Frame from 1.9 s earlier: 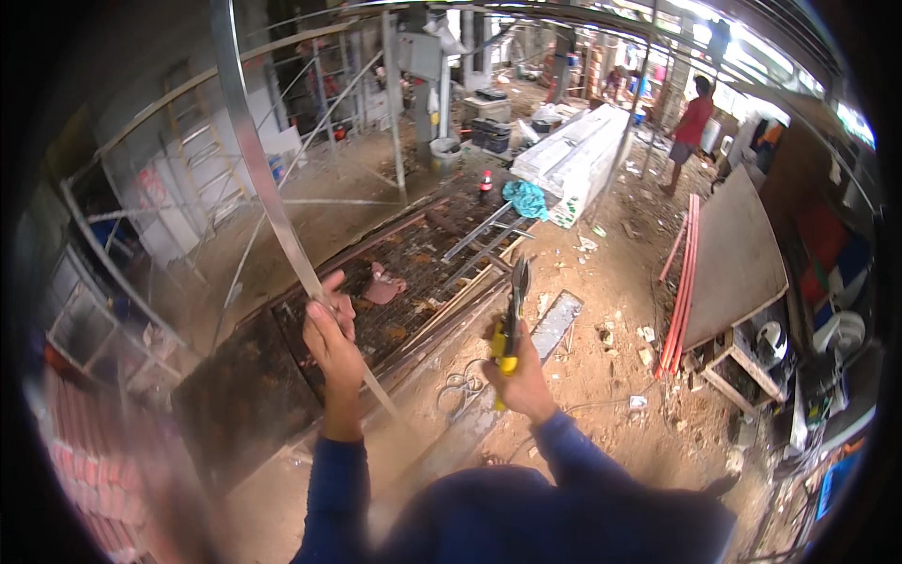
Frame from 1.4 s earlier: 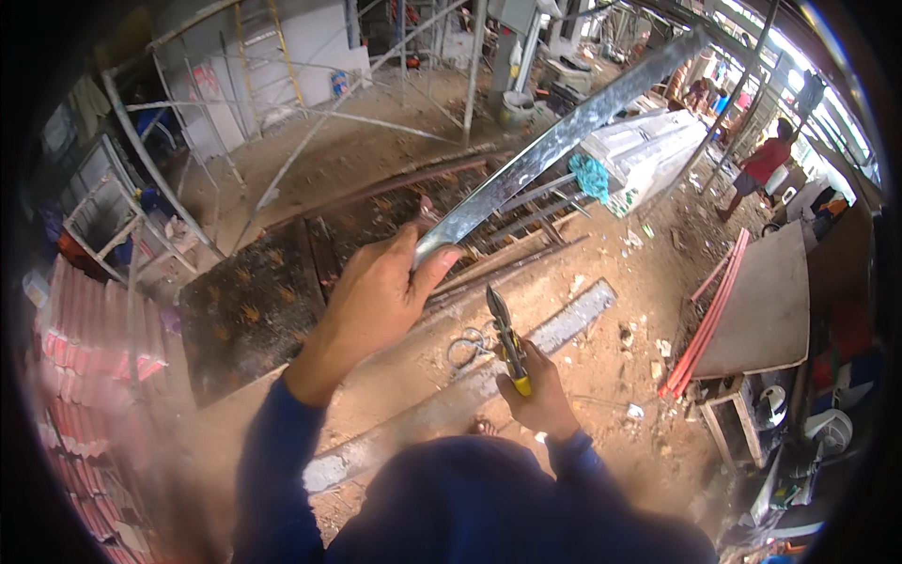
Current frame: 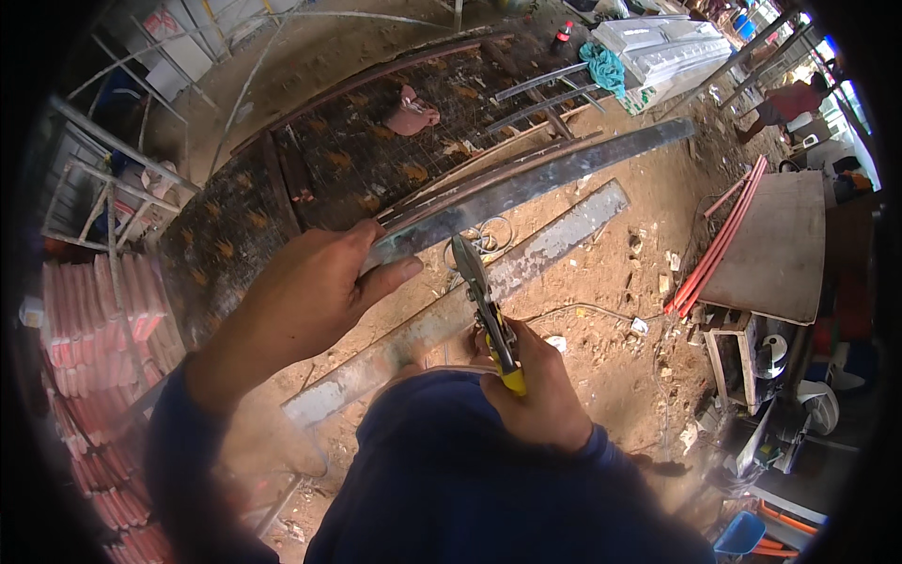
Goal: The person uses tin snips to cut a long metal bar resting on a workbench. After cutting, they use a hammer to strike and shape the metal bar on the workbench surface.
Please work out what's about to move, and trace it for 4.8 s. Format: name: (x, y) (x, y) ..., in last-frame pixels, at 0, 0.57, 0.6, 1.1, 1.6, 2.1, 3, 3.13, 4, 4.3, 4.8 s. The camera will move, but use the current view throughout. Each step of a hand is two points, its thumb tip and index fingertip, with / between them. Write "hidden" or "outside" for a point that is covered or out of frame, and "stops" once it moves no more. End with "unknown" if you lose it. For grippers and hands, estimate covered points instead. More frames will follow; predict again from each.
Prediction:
yellow-handled tin snips: (488, 313) (480, 321) (480, 322) (477, 331) (471, 333) (468, 334) (462, 334) (461, 336) (459, 343) (458, 344) (470, 341)
long silver metal angle bar: (388, 247) (391, 271) (392, 272) (392, 286) (384, 290) (380, 292) (378, 298) (379, 299) (374, 311) stops
left hand: (413, 269)/(366, 266) (411, 292)/(368, 273) (412, 294)/(369, 275) (411, 304)/(371, 284) (404, 310)/(366, 289) (396, 313)/(362, 291) (392, 319)/(361, 298) (392, 321)/(362, 300) (389, 330)/(362, 310) (384, 334)/(359, 311) (392, 331)/(362, 305)
right hand: (490, 378)/(495, 320) (485, 389)/(486, 339) (484, 390)/(486, 339) (481, 396)/(486, 347) (476, 398)/(485, 353) (474, 396)/(484, 341) (468, 386)/(473, 339) (464, 387)/(471, 343) (461, 389)/(472, 373) (462, 385)/(472, 370) (475, 387)/(478, 367)

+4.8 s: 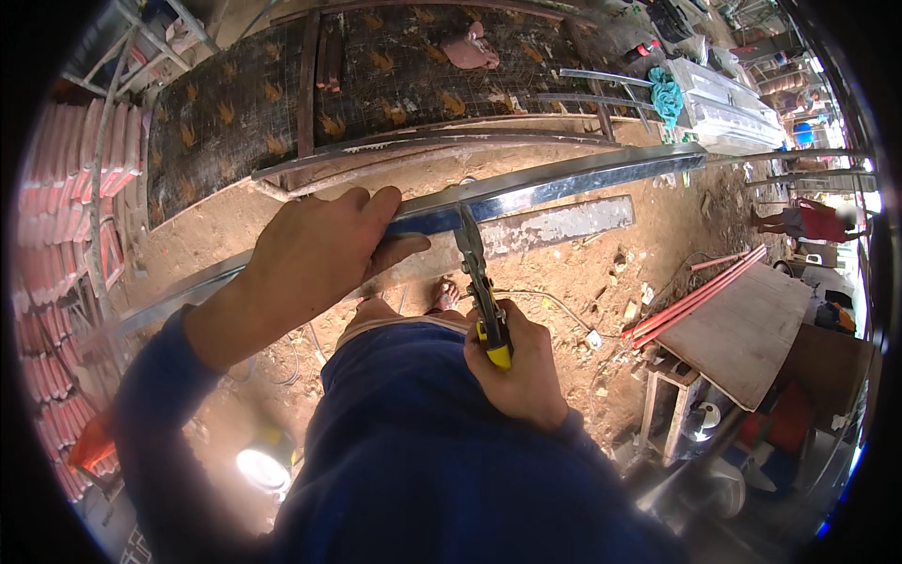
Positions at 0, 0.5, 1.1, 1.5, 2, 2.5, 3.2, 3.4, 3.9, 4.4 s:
yellow-handled tin snips: (482, 289) (498, 305) (492, 284) (490, 283) (479, 281) (476, 282) (476, 274) (476, 275) (478, 277) (469, 282)
long silver metal angle bar: (397, 220) (398, 214) (375, 219) (371, 237) (362, 255) (362, 249) (362, 245) (364, 246) (367, 249) (357, 249)
left hand: (409, 248)/(382, 206) (421, 239)/(382, 227) (413, 158)/(396, 277) (402, 177)/(393, 287) (397, 204)/(385, 301) (397, 198)/(385, 294) (398, 196)/(387, 291) (400, 196)/(389, 292) (403, 205)/(387, 296) (389, 205)/(377, 295)
right hand: (471, 341)/(480, 320) (489, 361)/(499, 323) (491, 347)/(498, 296) (492, 352)/(498, 304) (483, 355)/(490, 322) (479, 353)/(487, 327) (479, 342)/(488, 320) (480, 343)/(487, 318) (482, 343)/(483, 318) (474, 339)/(479, 320)

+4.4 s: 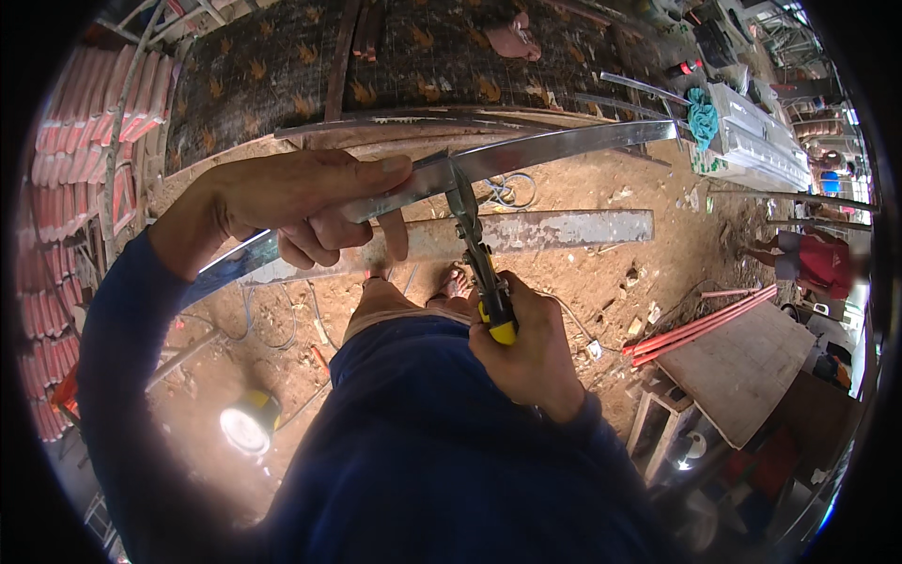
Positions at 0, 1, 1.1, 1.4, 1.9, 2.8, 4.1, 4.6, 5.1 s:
yellow-handled tin snips: (482, 262) (359, 129) (356, 129) (375, 131) (430, 221) hidden hidden hidden hidden
long silver metal angle bar: (369, 204) (183, 172) (177, 173) (240, 110) (172, 239) (398, 54) (406, 51) stops
short metal offcut: hidden hidden hidden (355, 187) (355, 187) (355, 187) (355, 187) (361, 198) (366, 207)
left hand: (410, 162)/(383, 259) (221, 50)/(230, 108) (211, 49)/(223, 104) (195, 81)/(207, 115) (328, 98)/(312, 108) (539, 79)/(527, 59) (360, 219)/(356, 216) (365, 219)/(361, 212) (350, 221)/(345, 224)
right hand: (478, 324)/(487, 304) (343, 160)/(351, 155) (344, 161)/(351, 156) (357, 158)/(365, 151) (419, 253)/(438, 243) (555, 313)/(558, 314) (466, 328)/(486, 311) (455, 332)/(469, 315) (437, 324)/(454, 313)

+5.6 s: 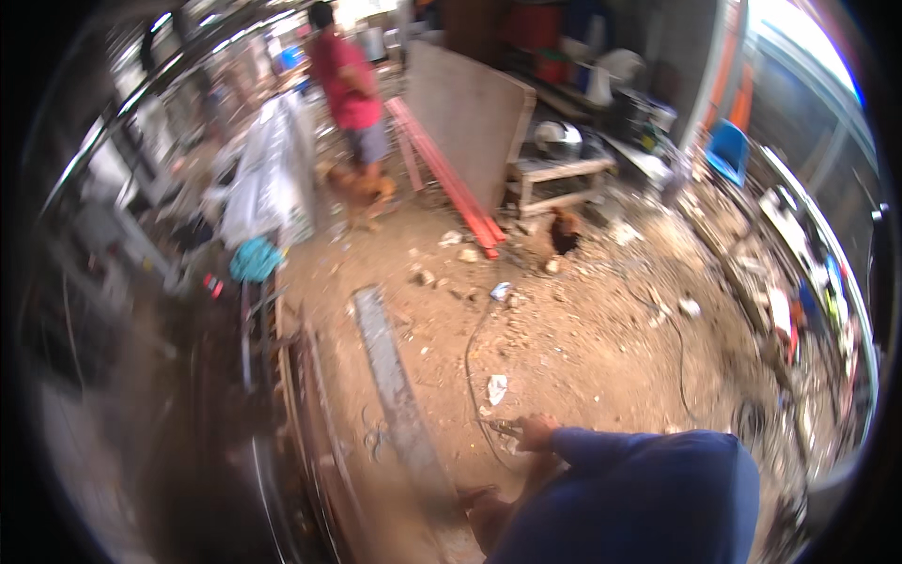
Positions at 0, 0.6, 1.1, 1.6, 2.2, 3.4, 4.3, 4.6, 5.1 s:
yellow-handled tin snips: (507, 427) (676, 430) (696, 394) (712, 360) (731, 286) (740, 204) hidden hidden hidden
short metal offcut: hidden hidden (562, 329) (660, 227) (662, 214) (723, 156) hidden hidden hidden
left hand: (439, 544)/(432, 540) (541, 442)/(538, 443) (576, 345)/(571, 349) (654, 238)/(650, 239) (662, 219)/(658, 220) (724, 162)/(725, 163) (714, 150)/(714, 152) (731, 179)/(727, 184) (712, 172)/(708, 180)
right hand: (520, 446)/(523, 428) (673, 436)/(673, 441) (675, 393)/(674, 402) (712, 355)/(712, 366) (729, 280)/(729, 292) (742, 197)/(744, 208) (744, 211)/(744, 219) (745, 207)/(744, 209) (708, 183)/(708, 184)

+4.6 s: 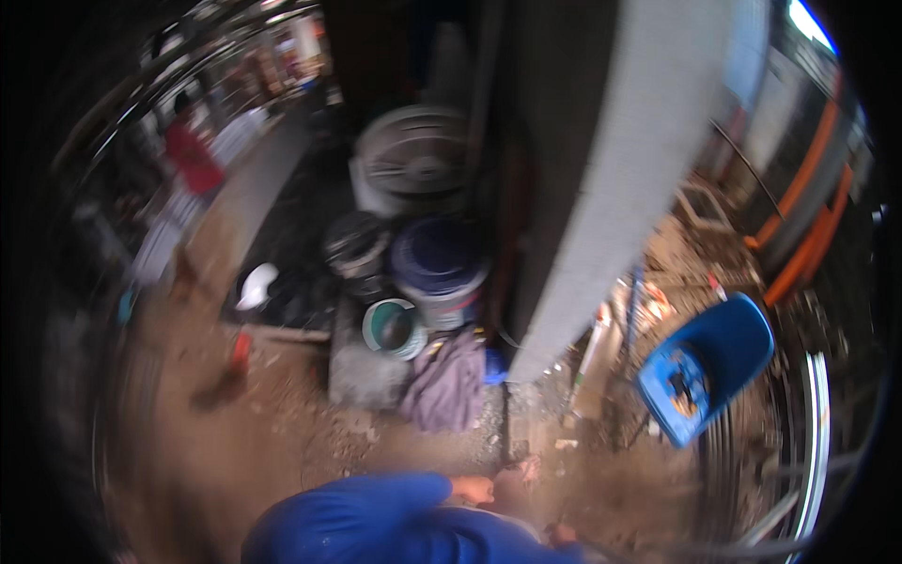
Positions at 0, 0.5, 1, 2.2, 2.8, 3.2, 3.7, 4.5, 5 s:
yellow-handled tin snips: hidden hidden (196, 454) (104, 427) (89, 441) stops
medium silver metal angle bar: hidden hidden hidden (81, 377) (81, 377) (81, 377) (81, 377) (88, 357) (81, 371)
claw hammer: hidden hidden hidden (85, 366) (85, 366) (85, 366) (85, 366) (86, 351) (80, 347)
left hand: (495, 502)/(486, 498) (303, 491)/(315, 488) (182, 504)/(181, 501) (93, 446)/(93, 442) (92, 435)/(89, 436) (89, 432)/(84, 431) (92, 394)/(90, 390) (90, 380)/(90, 381) (84, 402)/(84, 405)
right hand: (542, 536)/(545, 532) (408, 476)/(411, 474) (204, 463)/(210, 456) (107, 436)/(108, 428) (124, 413)/(129, 403) (125, 396)/(128, 386) (106, 354)/(107, 348) (103, 355)/(105, 351) (98, 348)/(99, 347)

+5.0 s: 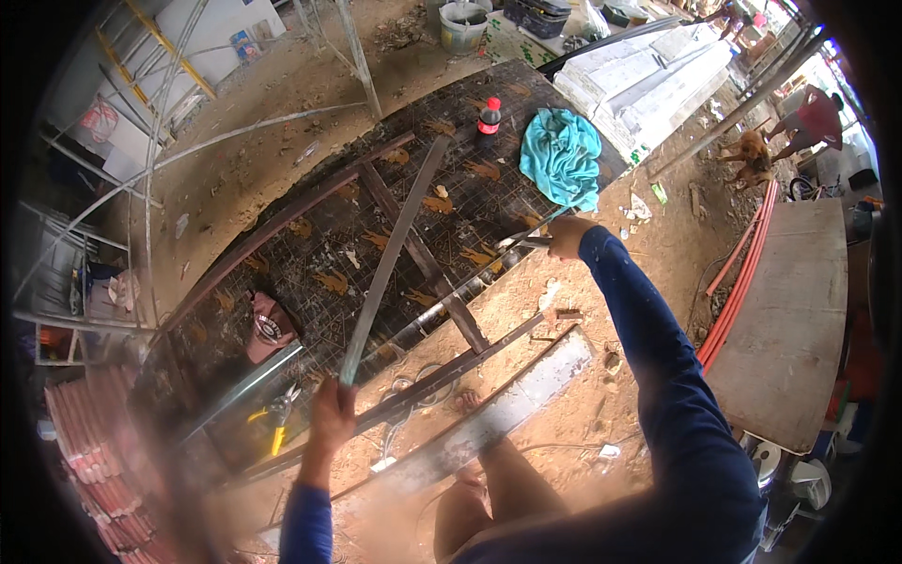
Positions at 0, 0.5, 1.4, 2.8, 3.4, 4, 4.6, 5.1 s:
medium silver metal angle bar: (390, 257) (382, 361) (539, 447) (531, 394) (543, 394) stops
claw hammer: (540, 243) (530, 232) (637, 514) (610, 406) (601, 410) (595, 408) (597, 402) (599, 399)
left hand: (350, 391)/(341, 396) (395, 479)/(392, 486) (489, 509)/(477, 500) (525, 393)/(521, 384) (524, 392)/(535, 374) stops
right hand: (543, 250)/(551, 251) (519, 244)/(530, 234) (620, 489)/(623, 486) (598, 400)/(602, 398) (597, 365)/(602, 366) (590, 359)/(600, 362) (591, 356)/(599, 352) (594, 349)/(601, 354)

